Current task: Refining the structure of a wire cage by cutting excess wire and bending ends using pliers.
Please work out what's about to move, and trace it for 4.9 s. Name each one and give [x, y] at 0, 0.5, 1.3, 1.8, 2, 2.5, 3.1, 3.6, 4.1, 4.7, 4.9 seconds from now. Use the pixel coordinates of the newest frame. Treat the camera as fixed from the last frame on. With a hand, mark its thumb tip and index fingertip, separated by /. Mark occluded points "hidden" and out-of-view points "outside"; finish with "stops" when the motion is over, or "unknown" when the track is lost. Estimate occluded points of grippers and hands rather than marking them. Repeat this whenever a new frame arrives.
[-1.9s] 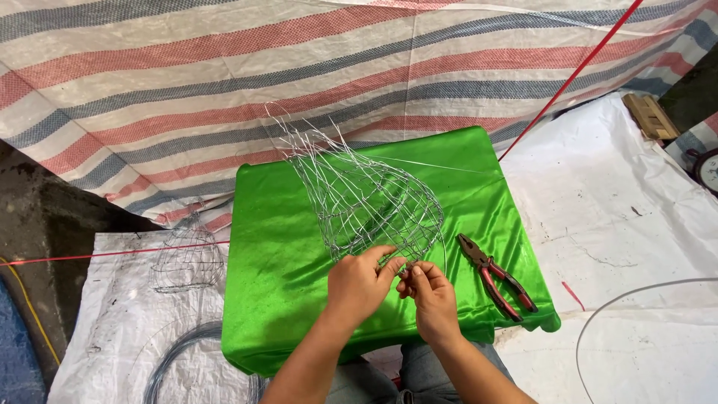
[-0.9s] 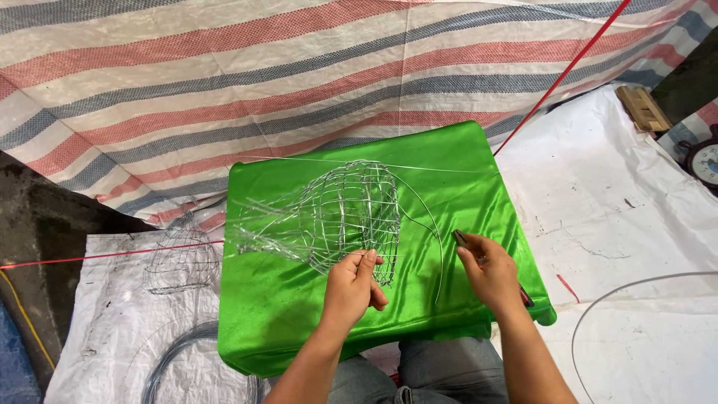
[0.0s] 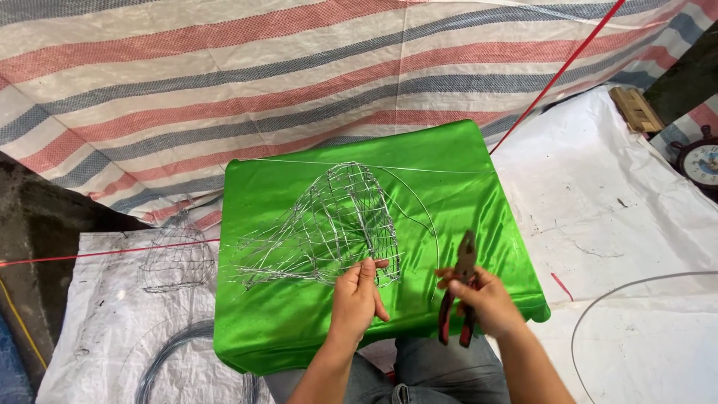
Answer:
cone-shaped wire cage: [334, 230] [338, 237] [337, 241] [336, 241] [334, 244] [329, 247] [326, 250] [330, 245] [345, 239] [354, 234] [353, 236]
red and black pliers: [461, 286] [431, 294] [427, 291] [426, 288] [425, 291] [422, 291] [422, 294] [427, 304] [436, 305] [448, 297] [459, 291]
left hand: [369, 262]/[388, 270] [378, 268]/[398, 275] [378, 272]/[400, 276] [380, 275]/[399, 278] [379, 276]/[397, 279] [373, 279]/[393, 282] [365, 282]/[386, 285] [370, 285]/[387, 292] [372, 280]/[387, 292] [386, 269]/[399, 281] [390, 274]/[404, 285]
right hand: [451, 287]/[445, 274] [420, 306]/[419, 285] [418, 303]/[418, 284] [420, 305]/[419, 284] [419, 307]/[418, 287] [417, 309]/[416, 287] [419, 308]/[413, 297] [426, 319]/[412, 304] [440, 322]/[422, 302] [451, 313]/[442, 284] [460, 304]/[454, 282]

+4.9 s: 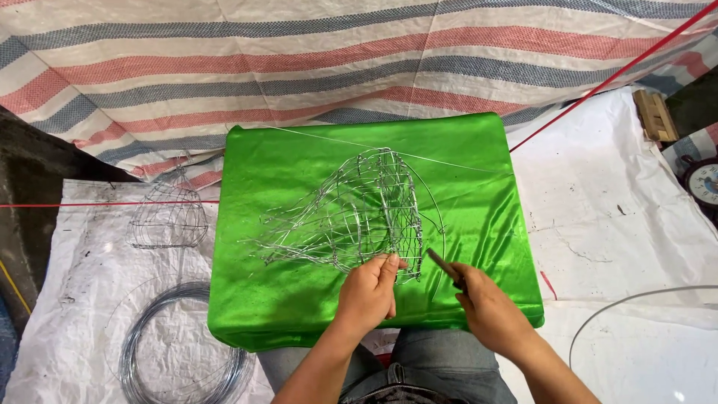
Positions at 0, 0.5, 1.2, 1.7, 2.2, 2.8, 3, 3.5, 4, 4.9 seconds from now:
cone-shaped wire cage: [359, 215] [338, 219] [338, 227] [338, 229] [339, 226] [342, 226] [341, 225] [343, 222] [350, 239] [350, 239]
red and black pliers: [459, 281] [482, 262] [483, 277] [483, 277] [483, 277] [483, 277] [483, 277] [483, 277] [483, 277] [451, 309]
thin wire strand: hidden hidden hidden hidden hidden [311, 285] [320, 297] [305, 302] [326, 293] [332, 302]
left hand: [395, 259]/[406, 270] [370, 254]/[391, 258] [374, 265]/[395, 260] [374, 277]/[387, 261] [350, 280]/[346, 273] [363, 291]/[359, 278] [374, 290]/[371, 273] [370, 284]/[370, 273] [385, 276]/[389, 266] [401, 287]/[404, 276]
right hand: [458, 293]/[453, 270] [486, 276]/[474, 238] [405, 267]/[406, 254] [400, 266]/[404, 255] [406, 264]/[402, 258] [406, 265]/[401, 255] [404, 267]/[399, 257] [403, 274]/[400, 256] [459, 265]/[463, 246] [441, 323]/[428, 312]

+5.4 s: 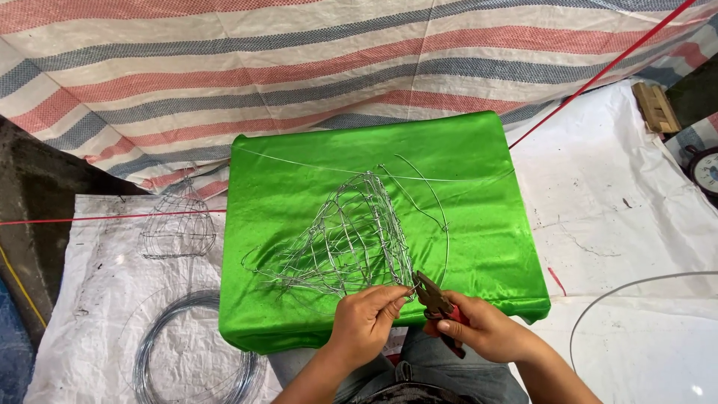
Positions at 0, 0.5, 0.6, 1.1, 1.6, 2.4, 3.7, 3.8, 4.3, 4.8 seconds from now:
cone-shaped wire cage: [348, 241] [348, 241] [348, 241] [348, 241] [348, 241] [348, 241] [342, 229] [340, 226] [338, 220] [341, 215]
red and black pliers: [442, 311] [440, 329] [440, 332] [435, 353] [415, 359] [437, 350] [420, 281] [413, 277] [411, 268] [416, 264]
thin wire strand: [334, 314] [333, 324] [333, 325] [308, 342] [296, 330] [310, 320] [319, 304] [319, 297] [308, 282] [306, 269]
left hand: [401, 303]/[409, 291] [398, 317]/[408, 309] [395, 320]/[407, 317] [389, 343]/[397, 332] [369, 337]/[378, 329] [380, 301]/[383, 292] [384, 266]/[384, 263] [385, 263]/[384, 261] [375, 259]/[378, 252] [364, 264]/[371, 258]
right hand: [441, 326]/[429, 314] [441, 346]/[420, 331] [443, 345]/[419, 333] [439, 366]/[420, 361] [439, 371]/[416, 373] [458, 352]/[419, 349] [414, 286]/[404, 264] [405, 285]/[397, 263] [403, 273]/[396, 248] [407, 268]/[403, 245]

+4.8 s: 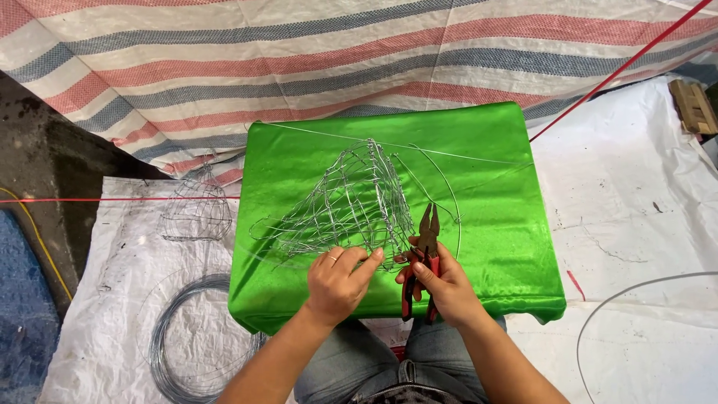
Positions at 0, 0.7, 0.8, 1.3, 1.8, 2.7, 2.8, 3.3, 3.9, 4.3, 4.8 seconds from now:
cone-shaped wire cage: [350, 204] [351, 208] [356, 210] [362, 213] [356, 215] [357, 219] stops
red and black pliers: [424, 259] [442, 255] [455, 258] [455, 262] [445, 254] [447, 258] stops
thin wire strand: [314, 258] [293, 249] [292, 241] [287, 215] [289, 212] [293, 211] [293, 210] [292, 211] [297, 215] [295, 219] [295, 222]
left hand: [372, 257]/[379, 251] [369, 256]/[367, 259] [371, 251]/[367, 251] [371, 241]/[365, 243] [372, 243]/[368, 245] [375, 245]/[369, 250] [375, 245]/[370, 249] [372, 245]/[369, 248] [376, 246]/[371, 252] stops
right hand: [416, 264]/[413, 241] [432, 264]/[427, 235] [447, 267]/[438, 241] [455, 278]/[441, 243] [445, 269]/[431, 237] [441, 261]/[430, 239] [438, 261]/[429, 241] [444, 260]/[430, 236] stops

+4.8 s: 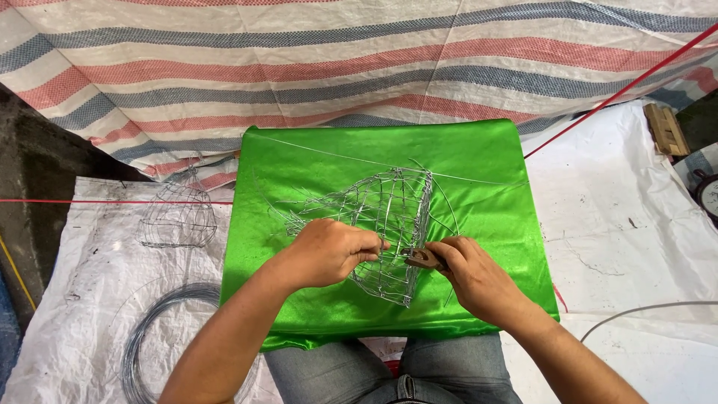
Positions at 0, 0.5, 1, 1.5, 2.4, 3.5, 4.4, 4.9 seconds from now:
red and black pliers: [445, 265] [442, 270] [442, 270] [443, 274] [435, 283] [438, 285] [445, 275] [446, 274]
thin wire strand: [294, 226] [299, 231] [300, 224] [297, 227] [298, 231] [299, 208] stops
left hand: [380, 254]/[373, 260] [379, 255]/[371, 259] [370, 237]/[378, 236] [367, 243]/[381, 238] [368, 239]/[380, 236] [388, 252]/[386, 248] stops
right hand: [440, 263]/[429, 243] [435, 269]/[429, 251] [439, 289]/[429, 263] [440, 288]/[434, 269] [434, 301]/[420, 280] [436, 302]/[422, 281] [440, 291]/[431, 264] [442, 286]/[430, 256]

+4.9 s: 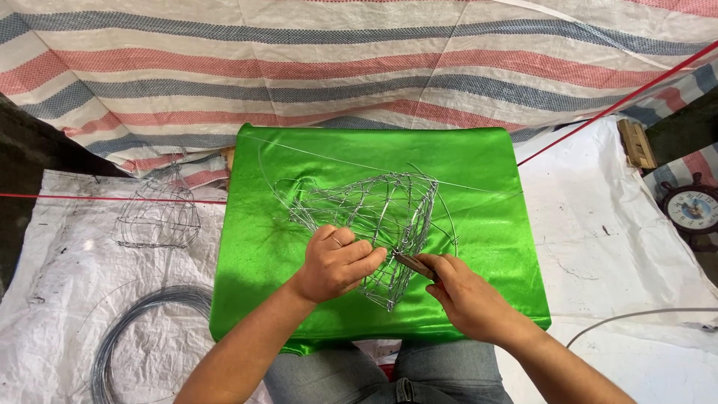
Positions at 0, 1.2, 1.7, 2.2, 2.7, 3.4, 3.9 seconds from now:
red and black pliers: [435, 277] [432, 276] [430, 277] [432, 279] [426, 286] [424, 287] [424, 293]
thin wire strand: [294, 212] [292, 216] [297, 223] [298, 225] [298, 227] [298, 233] [298, 234]
right hand: [431, 289]/[419, 259] [429, 284]/[420, 260] [427, 284]/[417, 256] [428, 288]/[417, 261] [426, 304]/[413, 277] [421, 305]/[410, 275] [424, 311]/[408, 282]

